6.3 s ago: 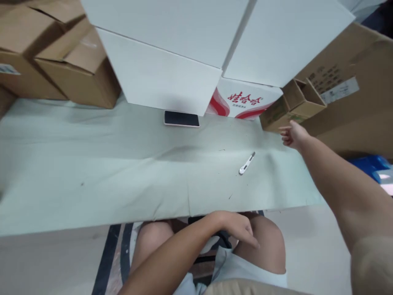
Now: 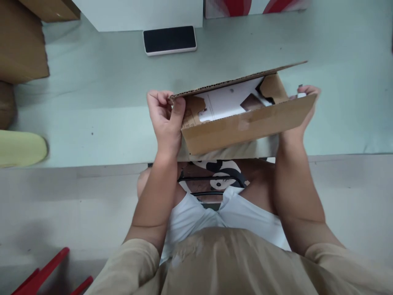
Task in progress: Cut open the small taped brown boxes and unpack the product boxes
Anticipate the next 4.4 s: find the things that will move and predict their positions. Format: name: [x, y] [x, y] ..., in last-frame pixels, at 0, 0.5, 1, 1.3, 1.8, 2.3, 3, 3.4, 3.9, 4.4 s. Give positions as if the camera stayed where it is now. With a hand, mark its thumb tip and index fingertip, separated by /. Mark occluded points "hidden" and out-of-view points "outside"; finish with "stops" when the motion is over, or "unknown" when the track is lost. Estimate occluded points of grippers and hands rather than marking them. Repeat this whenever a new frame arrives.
small taped brown cardboard box: [239, 113] [243, 114] [218, 107] [225, 105] [237, 98] [243, 93] [246, 97] [268, 111] [290, 119] [289, 120]
white utility knife: [298, 97] hidden hidden hidden hidden hidden hidden [282, 99] stops
white Super Meal product box: [232, 101] [234, 101] [218, 96] [228, 96] [234, 96] [227, 94] [229, 97] [298, 109] [245, 108] [234, 111]
left hand: [178, 102]/[170, 103] [191, 106]/[179, 124] [187, 124]/[196, 119] [168, 125]/[198, 115] [164, 136]/[192, 114] [157, 131]/[176, 107] [183, 123]/[187, 99] unknown

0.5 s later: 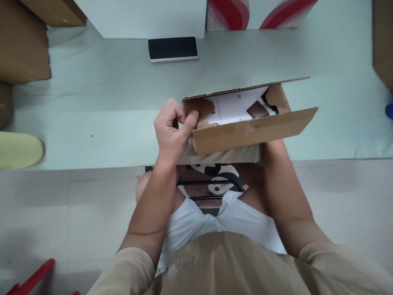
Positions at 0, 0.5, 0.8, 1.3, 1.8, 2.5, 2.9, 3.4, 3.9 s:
small taped brown cardboard box: [246, 120] [226, 114] [232, 112] [243, 106] [248, 102] [250, 106] [271, 118] [289, 126] [289, 127]
white Super Meal product box: [238, 109] [225, 104] [232, 104] [239, 104] [233, 102] [233, 105] [299, 118] [246, 115] [236, 117]
left hand: [196, 112]/[182, 128] [192, 129]/[200, 124] [175, 130]/[202, 121] [171, 140]/[197, 120] [164, 135]/[181, 112] [188, 127]/[192, 105] [251, 111]/[277, 107] [228, 133]/[237, 107] [225, 134]/[226, 105]

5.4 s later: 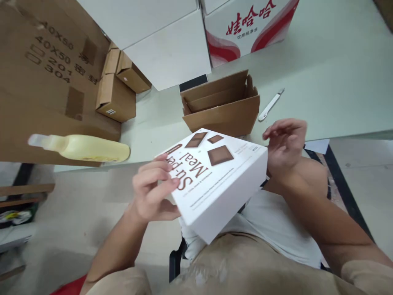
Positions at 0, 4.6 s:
small taped brown cardboard box: [221, 107] outside
white Super Meal product box: [212, 176] [281, 29]
left hand: [183, 195]/[176, 181] [174, 102]/[176, 114]
right hand: [293, 130]/[275, 126] outside

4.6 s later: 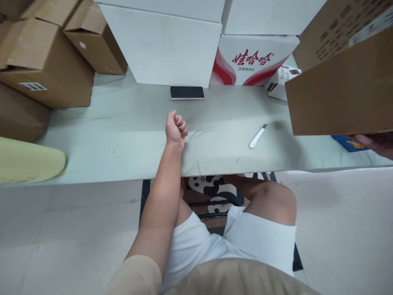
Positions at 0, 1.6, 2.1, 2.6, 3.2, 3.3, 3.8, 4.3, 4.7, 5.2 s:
small taped brown cardboard box: [344, 90] [287, 75] stops
small taped brown box with barcode label: [46, 67] [46, 67] [46, 67] [47, 72] [133, 103] [168, 114] [221, 137] [213, 138] [222, 138] [229, 137]
white utility knife: [258, 137] [258, 137] [258, 137] [258, 137] [258, 137] [258, 137] [258, 137] [260, 132] [262, 125] [294, 125]
left hand: [175, 109]/[176, 125] [172, 105]/[173, 120] [129, 115]/[134, 132] [91, 132]/[97, 145] [59, 144]/[69, 156] [65, 136]/[74, 145] [190, 126]/[196, 115] [202, 133]/[194, 115] [210, 139]/[203, 119] [215, 137]/[207, 123]
right hand: [372, 119]/[351, 115] [265, 80]/[265, 84] [156, 95]/[161, 91] [43, 105]/[18, 76] [158, 120]/[143, 104] [183, 129]/[170, 111] [241, 141]/[243, 133] [251, 135]/[255, 129] [263, 128]/[264, 118] [316, 132]/[302, 131]

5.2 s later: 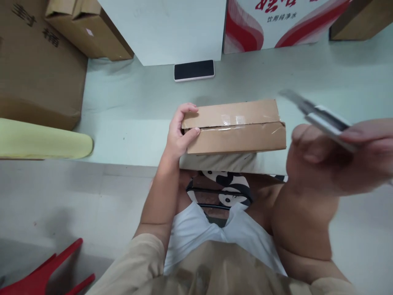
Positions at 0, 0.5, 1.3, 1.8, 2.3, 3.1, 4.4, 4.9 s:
white utility knife: [325, 121] [285, 150] [289, 153] [303, 145] [302, 146] [305, 148] [316, 145] hidden
left hand: [201, 131]/[197, 112] [201, 130]/[198, 115] [201, 132]/[196, 118] [202, 129]/[196, 118] [200, 134]/[196, 117] [200, 133]/[196, 116] [200, 132]/[195, 116] [193, 131]/[186, 109]
right hand: [366, 146]/[336, 136] [250, 144]/[247, 140] [251, 143]/[250, 139] [273, 140]/[269, 135] [270, 139]/[266, 135] [271, 139]/[269, 136] [286, 137]/[282, 135] unknown

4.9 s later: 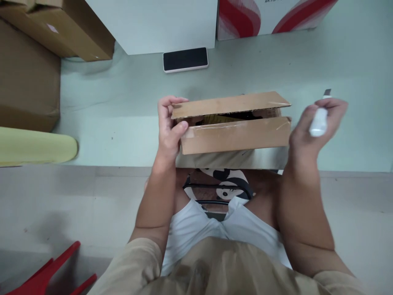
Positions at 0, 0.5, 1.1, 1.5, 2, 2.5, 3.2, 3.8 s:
small taped brown box with barcode label: [232, 125] [232, 125] [233, 131] [231, 130] [228, 125] [226, 122] [225, 124] [244, 125]
yellow cartoon snack box: [220, 120] [224, 119] [230, 130] [232, 129] [237, 133] [259, 137] [239, 124] [271, 168]
left hand: [188, 129]/[178, 105] [178, 115]/[175, 121] [158, 130]/[192, 135] [140, 124]/[192, 136] [131, 116]/[177, 136] [221, 115]/[232, 124] [206, 130]/[215, 112] [194, 203]/[200, 205]

